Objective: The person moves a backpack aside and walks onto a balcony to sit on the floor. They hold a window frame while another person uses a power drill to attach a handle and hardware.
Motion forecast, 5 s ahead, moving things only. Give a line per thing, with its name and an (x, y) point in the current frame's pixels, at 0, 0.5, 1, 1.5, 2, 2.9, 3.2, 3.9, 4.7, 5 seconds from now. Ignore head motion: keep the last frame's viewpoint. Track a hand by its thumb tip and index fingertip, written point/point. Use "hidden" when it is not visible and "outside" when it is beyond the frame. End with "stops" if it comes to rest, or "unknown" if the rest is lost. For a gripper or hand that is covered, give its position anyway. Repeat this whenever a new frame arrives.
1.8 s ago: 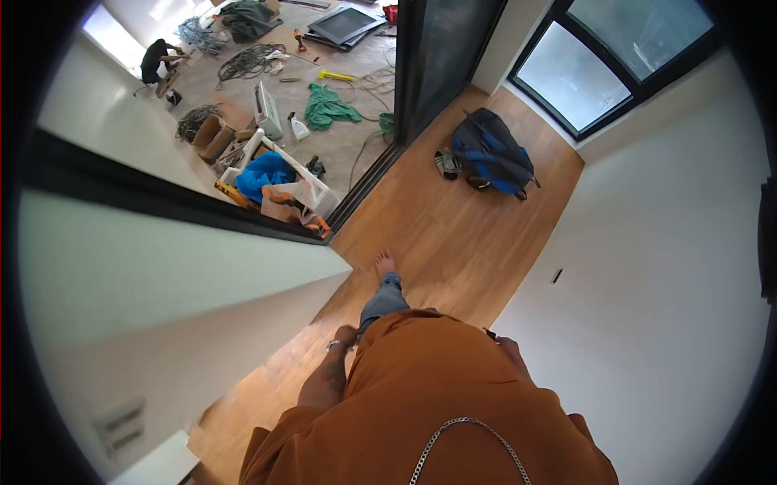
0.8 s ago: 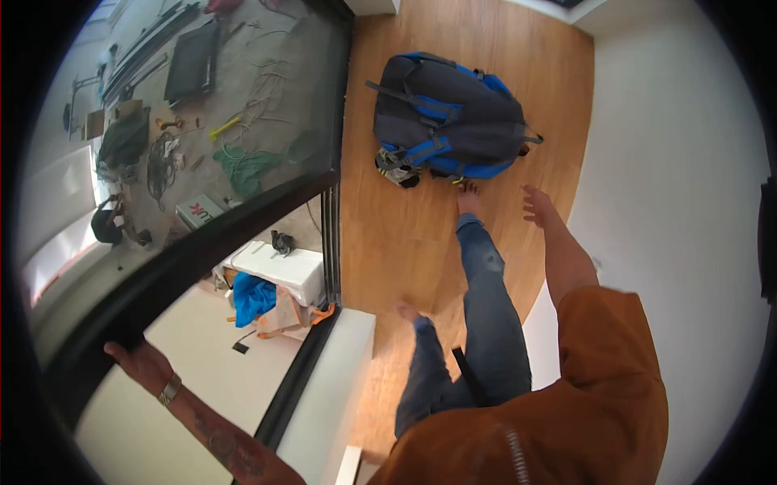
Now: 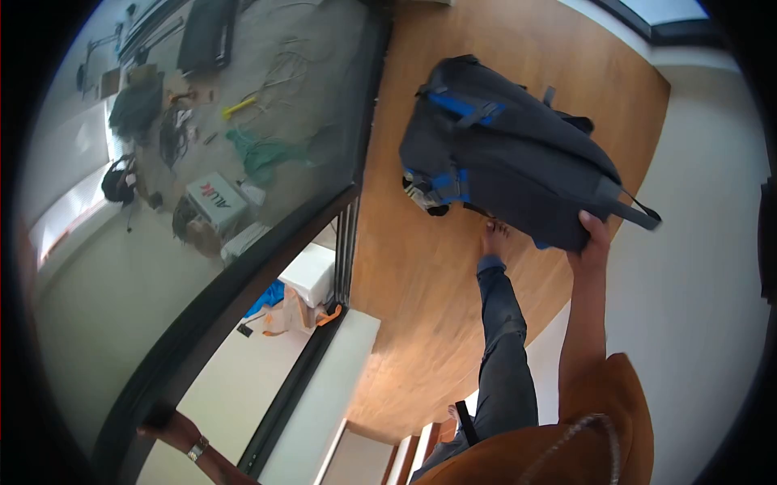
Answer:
blue and dark gray backpack: (507, 152) (403, 104) (408, 117) (408, 117) (408, 117) (408, 117) (408, 117) (408, 117) hidden hidden
left hand: (138, 431)/(139, 399) (145, 420)/(149, 394) (149, 412)/(141, 392) (375, 401)/(371, 392) (405, 413)/(409, 408) (428, 420)/(435, 418) (330, 406)/(336, 406) (328, 407)/(336, 407) (259, 356)/(262, 356) (237, 313)/(241, 313)
right hand: (584, 213)/(585, 187) (276, 195)/(284, 175) (543, 334)/(546, 327) (561, 413)/(563, 401) (573, 406)/(580, 387) (401, 329)/(419, 302) (296, 368)/(316, 346) (293, 361)/(309, 349) (279, 312)/(293, 310) (277, 269)/(287, 270)

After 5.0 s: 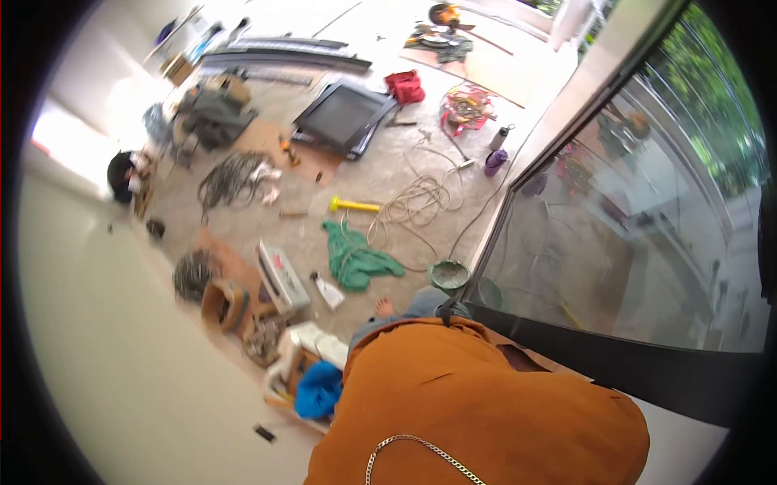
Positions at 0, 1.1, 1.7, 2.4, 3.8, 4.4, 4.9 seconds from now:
left hand: (357, 401)/(358, 403) (323, 176)/(328, 187) (317, 110)/(322, 118) (359, 49)/(362, 54) (344, 5)/(346, 7) outside outside
right hand: (489, 339)/(486, 344) (492, 186)/(487, 192) (454, 84)/(453, 91) (478, 72)/(477, 78) (427, 5)/(429, 9) outside outside

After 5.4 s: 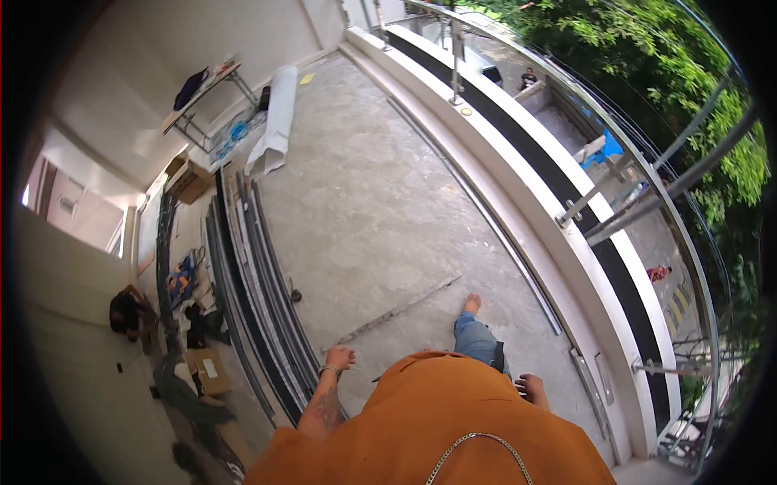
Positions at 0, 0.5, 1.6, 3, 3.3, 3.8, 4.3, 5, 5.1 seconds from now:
left hand: (350, 350)/(354, 353) (388, 341)/(392, 346) (348, 226)/(352, 229) (270, 168)/(274, 169) (293, 173)/(300, 175) (288, 151)/(293, 150) (228, 183)/(232, 182) (237, 188)/(242, 188) (234, 188)/(238, 188)
right hand: (523, 378)/(518, 378) (540, 246)/(536, 251) (459, 139)/(458, 142) (359, 95)/(362, 100) (335, 94)/(338, 98) (266, 88)/(270, 91) (251, 96)/(257, 97) (232, 106)/(237, 107) (230, 106)/(235, 107)

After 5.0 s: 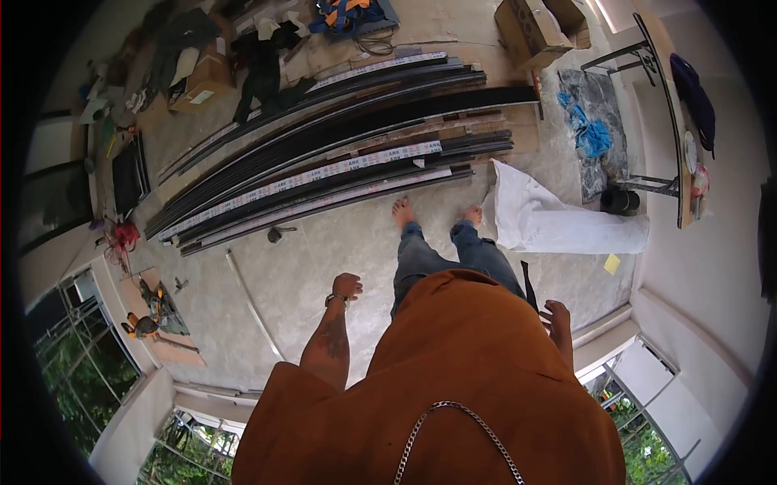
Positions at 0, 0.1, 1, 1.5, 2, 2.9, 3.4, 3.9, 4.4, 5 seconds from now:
left hand: (357, 276)/(360, 277) (359, 269)/(362, 271) (358, 259)/(363, 260) (356, 241)/(360, 242) (344, 238)/(347, 240) (341, 268)/(343, 268) (426, 288)/(425, 283) (447, 394)/(444, 391) (482, 385)/(477, 380) (442, 396)/(439, 390)
right hand: (550, 303)/(547, 301) (551, 302)/(548, 300) (537, 322)/(531, 319) (535, 326)/(529, 324) (522, 335)/(518, 332) (531, 304)/(527, 300) (580, 264)/(573, 264) (584, 244)/(578, 245) (562, 213)/(557, 211) (551, 299)/(549, 296)

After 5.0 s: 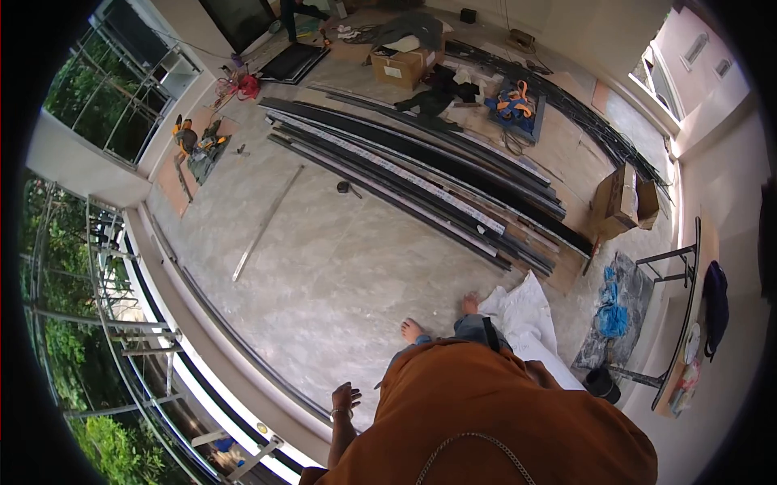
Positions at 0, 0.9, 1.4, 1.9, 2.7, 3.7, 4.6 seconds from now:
left hand: (349, 387)/(350, 383) (379, 397)/(380, 394) (383, 399)/(384, 396) (434, 334)/(434, 336) (442, 333)/(434, 330) (419, 346)/(422, 343) (398, 403)/(399, 402)
right hand: (521, 363)/(519, 364) (534, 303)/(531, 306) (528, 294)/(525, 296) (451, 315)/(451, 313) (447, 328)/(446, 325) (447, 325)/(449, 323) (469, 303)/(461, 297)

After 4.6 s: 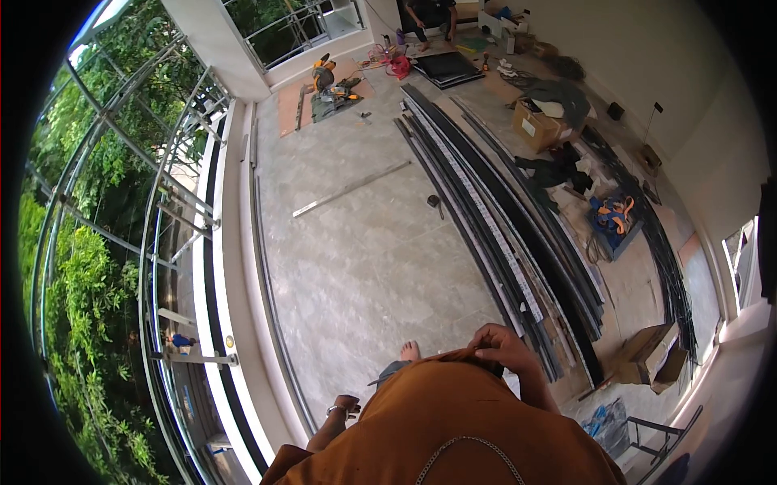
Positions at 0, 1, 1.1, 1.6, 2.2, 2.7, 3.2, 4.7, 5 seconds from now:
left hand: (359, 398)/(360, 399) (372, 405)/(374, 406) (369, 400)/(371, 401) (327, 292)/(330, 291) (337, 287)/(340, 290) (326, 229)/(329, 232) (299, 179)/(303, 180) (316, 148)/(318, 152) (318, 139)/(320, 143)
right hand: (479, 351)/(476, 343) (510, 298)/(507, 301) (502, 287)/(498, 290) (489, 286)/(486, 291) (476, 225)/(475, 231) (445, 178)/(445, 186) (428, 170)/(428, 178) (424, 117)/(424, 121) (422, 106)/(423, 111)

